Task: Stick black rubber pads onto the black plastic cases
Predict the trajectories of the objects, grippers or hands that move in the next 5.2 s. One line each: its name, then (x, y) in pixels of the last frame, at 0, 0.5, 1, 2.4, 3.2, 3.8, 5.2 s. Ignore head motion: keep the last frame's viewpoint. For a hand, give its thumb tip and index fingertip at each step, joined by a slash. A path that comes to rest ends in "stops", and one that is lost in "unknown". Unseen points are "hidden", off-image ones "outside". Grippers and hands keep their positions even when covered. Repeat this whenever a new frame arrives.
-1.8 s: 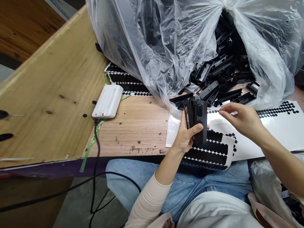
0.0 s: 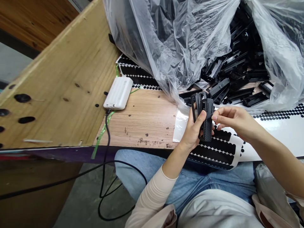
stack of black plastic cases: (199, 112) (198, 112) (199, 113) (205, 116) (205, 117) (209, 119) hidden
black plastic case: (208, 120) (208, 120) (208, 120) (211, 124) (211, 124) (213, 127) hidden
left hand: (207, 110)/(202, 102) (208, 110)/(202, 103) (208, 110)/(202, 102) (210, 116)/(211, 109) (211, 117)/(211, 109) (212, 118)/(212, 110) (220, 117)/(216, 115)
right hand: (210, 120)/(212, 122) (206, 120)/(212, 123) (209, 119)/(213, 119) (220, 108)/(221, 112) (220, 110)/(220, 112) (219, 113)/(222, 92) (246, 106)/(244, 104)

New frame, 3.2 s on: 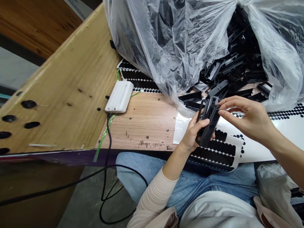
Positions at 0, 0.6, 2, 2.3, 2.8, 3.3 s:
black plastic case: hidden hidden (238, 96) (242, 96) (208, 118) (214, 118)
left hand: (210, 119)/(211, 111) (211, 120)/(211, 112) (219, 119)/(215, 117) (219, 116)/(213, 111) (214, 123)/(208, 123) (222, 121)/(213, 121)
right hand: (219, 112)/(219, 114) (217, 115)/(220, 94) (245, 107)/(243, 105) (242, 102)/(240, 101) (240, 123)/(239, 124) (264, 156)/(269, 157)

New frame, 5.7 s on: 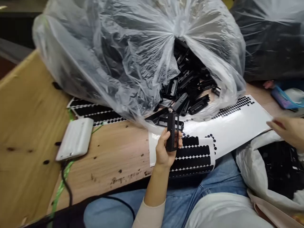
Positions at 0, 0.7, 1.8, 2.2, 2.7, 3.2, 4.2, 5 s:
black plastic case: (172, 132) (171, 132) (178, 131) (179, 132) (179, 132) (179, 132) (177, 132) (184, 137)
left hand: (172, 131)/(175, 134) (167, 131)/(174, 129) (176, 131)/(181, 125) (177, 132)/(183, 124) (178, 132)/(182, 124) (177, 131)/(183, 124) (175, 131)/(183, 133) (182, 135)/(188, 136)
right hand: (265, 124)/(272, 130) (191, 121)/(192, 123) (180, 132)/(187, 133) (178, 135)/(184, 133) (175, 135)/(184, 133) (180, 130)/(183, 125) (199, 146)/(200, 148) (186, 124)/(190, 125)

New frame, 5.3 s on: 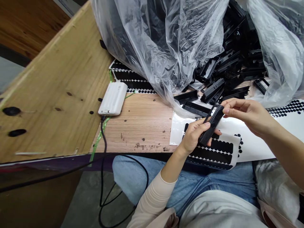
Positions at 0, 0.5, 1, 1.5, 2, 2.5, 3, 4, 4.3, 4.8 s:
black plastic case: (211, 125) (211, 125) (210, 125) (212, 126) (207, 123) (202, 121) (194, 119) (196, 117) stops
black plastic case: (235, 96) (235, 96) (235, 96) (232, 100) (231, 102) (236, 109) (202, 121) stops
left hand: (212, 122)/(216, 124) (212, 122)/(216, 125) (212, 122)/(216, 125) (216, 124)/(216, 125) (209, 119)/(209, 122) (204, 116)/(204, 119) (207, 117)/(200, 112) (201, 114)/(201, 115) stops
right hand: (221, 111)/(224, 114) (220, 111)/(223, 113) (221, 111)/(222, 113) (216, 115)/(216, 106) (235, 105)/(229, 95) (230, 114)/(233, 101) (214, 115)/(215, 117) (226, 110)/(226, 113) (212, 119)/(215, 122) (204, 122)/(209, 122)

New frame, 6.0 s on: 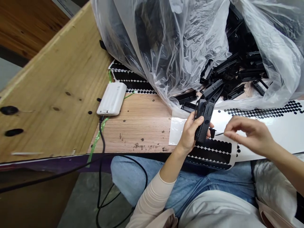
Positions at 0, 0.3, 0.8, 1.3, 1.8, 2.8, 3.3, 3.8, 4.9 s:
black plastic case: (199, 118) (203, 121) (202, 121) (201, 121) (201, 121) (203, 122) (197, 120) (196, 115) (193, 114)
black plastic case: (206, 123) (208, 126) (207, 126) (207, 126) (207, 126) (208, 126) (204, 124) (202, 118) (198, 116)
black plastic case: hidden hidden hidden hidden hidden hidden (218, 110) (218, 143) (203, 117)
black rubber pad strip: (219, 134) (216, 114) (214, 114) (213, 114) (213, 114) hidden hidden hidden hidden
left hand: (205, 116)/(204, 116) (207, 118)/(207, 116) (207, 118)/(207, 116) (207, 118)/(206, 116) (206, 118)/(207, 116) (207, 118)/(208, 117) (199, 119)/(202, 115) (201, 115)/(201, 114) (200, 113)/(200, 113)
right hand: (223, 132)/(224, 134) (218, 110)/(220, 113) (216, 111)/(218, 114) (215, 110)/(217, 113) (214, 110)/(217, 113) (211, 111)/(211, 97) (206, 114)/(208, 113) (231, 152)/(210, 130) (222, 112)/(222, 114)

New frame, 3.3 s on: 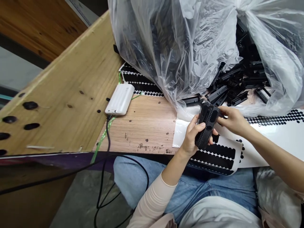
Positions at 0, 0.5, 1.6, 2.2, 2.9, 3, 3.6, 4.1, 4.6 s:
black plastic case: (203, 123) (201, 118) (198, 117) (199, 117) (198, 117) (198, 117) (199, 117) (201, 118) (204, 120)
black plastic case: (209, 127) (207, 121) (203, 119) (204, 119) (204, 119) (204, 119) (205, 119) (206, 120) (208, 122)
black plastic case: (222, 114) (223, 147) (208, 121) (209, 121) (210, 122) (210, 122) (211, 122) (211, 124) (213, 126)
round black rubber pad: hidden hidden hidden (219, 121) (213, 120) (213, 120) (214, 119) hidden hidden
black rubber pad strip: hidden hidden hidden hidden hidden hidden hidden (227, 132) (221, 115)
left hand: (205, 122)/(207, 118) (206, 119)/(206, 117) (206, 117)/(205, 117) (209, 118)/(205, 117) (211, 119)/(204, 116) (211, 119)/(204, 116) (211, 119)/(205, 116) (209, 118)/(207, 119) (212, 122)/(208, 121)
right hand: (211, 118)/(212, 117) (236, 155)/(215, 133) (225, 116)/(225, 119) (221, 121)/(222, 124) (210, 124)/(214, 124) (209, 123)/(215, 124) (215, 120)/(220, 114) (229, 130)/(231, 132) (222, 111)/(225, 115)

